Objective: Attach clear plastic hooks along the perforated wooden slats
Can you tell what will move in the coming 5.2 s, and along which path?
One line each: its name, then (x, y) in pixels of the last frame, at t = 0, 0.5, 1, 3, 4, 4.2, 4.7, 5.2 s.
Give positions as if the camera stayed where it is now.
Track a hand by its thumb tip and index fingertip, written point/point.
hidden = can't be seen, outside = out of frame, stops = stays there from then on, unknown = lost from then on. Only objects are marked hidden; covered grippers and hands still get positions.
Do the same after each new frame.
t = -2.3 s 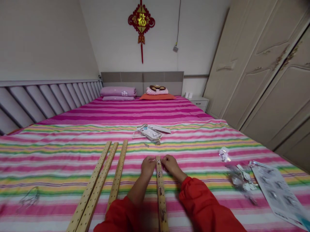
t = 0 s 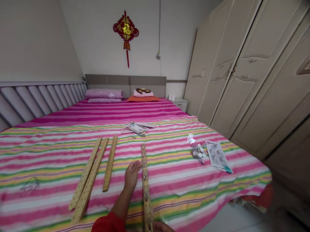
perforated wooden slat: (110, 162) (110, 162) (110, 162) (146, 169) (149, 158) stops
left hand: (139, 164)/(138, 162) (140, 164)/(139, 162) (140, 164)/(139, 162) (144, 168)/(141, 165) (141, 168)/(140, 169) stops

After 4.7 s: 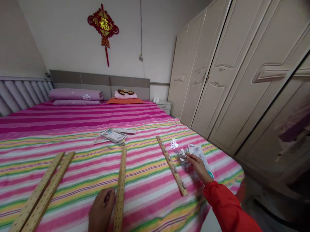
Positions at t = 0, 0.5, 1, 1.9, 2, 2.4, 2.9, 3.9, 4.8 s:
left hand: (115, 191)/(114, 192) (115, 192)/(114, 192) (146, 171)/(147, 172) (184, 161)/(188, 155) (184, 161)/(188, 153) (180, 160)/(186, 153) (180, 161)/(186, 154) (184, 159)/(183, 158) (181, 155)/(182, 153)
right hand: (186, 156)/(185, 154) (189, 152)/(188, 147) (193, 149)/(191, 146) (191, 153)/(189, 147) (191, 153)/(189, 147) (191, 151)/(190, 147) (194, 150)/(193, 145) (191, 157)/(192, 151) (193, 161)/(194, 157)

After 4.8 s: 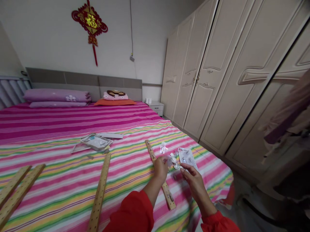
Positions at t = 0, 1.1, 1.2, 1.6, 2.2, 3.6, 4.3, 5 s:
clear plastic hook packaging: (170, 162) (164, 166) stops
clear hook with white backing: (178, 167) (144, 215) (137, 224) outside outside outside outside outside
left hand: (169, 161)/(171, 159) (142, 213)/(142, 212) (135, 222)/(135, 223) outside outside outside outside outside
right hand: (181, 168)/(182, 164) (142, 222)/(144, 196) (136, 231)/(136, 204) outside/(119, 219) outside outside outside outside

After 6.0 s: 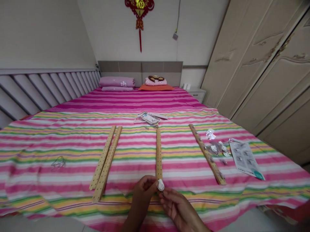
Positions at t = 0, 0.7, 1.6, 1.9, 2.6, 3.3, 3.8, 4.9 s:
clear hook with white backing: (160, 185) (162, 188) (161, 189) (160, 186) (159, 182) (160, 183) (159, 183) (157, 179)
left hand: (159, 182)/(156, 181) (162, 181)/(158, 178) (162, 181)/(158, 178) (160, 179)/(156, 178) (160, 175)/(155, 175) stops
right hand: (163, 194)/(163, 191) (158, 196)/(158, 196) (161, 185)/(164, 192) (161, 183)/(164, 188) (160, 176)/(164, 183) (160, 176)/(165, 183) (160, 174)/(165, 184) (236, 151)/(235, 153)

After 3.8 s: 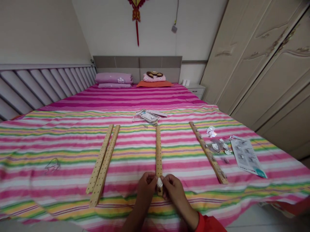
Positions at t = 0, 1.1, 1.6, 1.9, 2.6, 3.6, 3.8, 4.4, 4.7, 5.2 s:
clear plastic hook packaging: (215, 147) (215, 147) (215, 144) (218, 144) (217, 145) (215, 143) (215, 142) (217, 142) (218, 141) (204, 142)
right hand: (161, 175)/(165, 184) (239, 149)/(237, 151) (220, 145)/(222, 148) (229, 144)/(228, 149) (231, 149)/(226, 147) (225, 143)/(221, 145) (227, 141)/(223, 144) (230, 140)/(225, 142) (232, 138)/(228, 139) (229, 134)/(224, 136)

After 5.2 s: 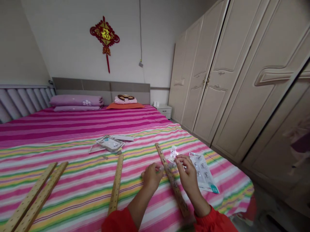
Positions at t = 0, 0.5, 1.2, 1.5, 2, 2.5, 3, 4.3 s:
clear plastic hook packaging: (168, 167) (175, 167) stops
clear hook with white backing: (174, 159) (158, 179) (109, 224) (107, 228) (105, 230) outside outside outside
left hand: (163, 170)/(161, 169) (146, 180)/(148, 178) (105, 230)/(111, 215) (102, 231)/(107, 217) (99, 230)/(105, 215) (100, 228)/(107, 222) (92, 231)/(105, 218) outside/(107, 213)
right hand: (177, 159)/(176, 162) (165, 177)/(164, 178) outside outside (115, 230)/outside outside outside outside

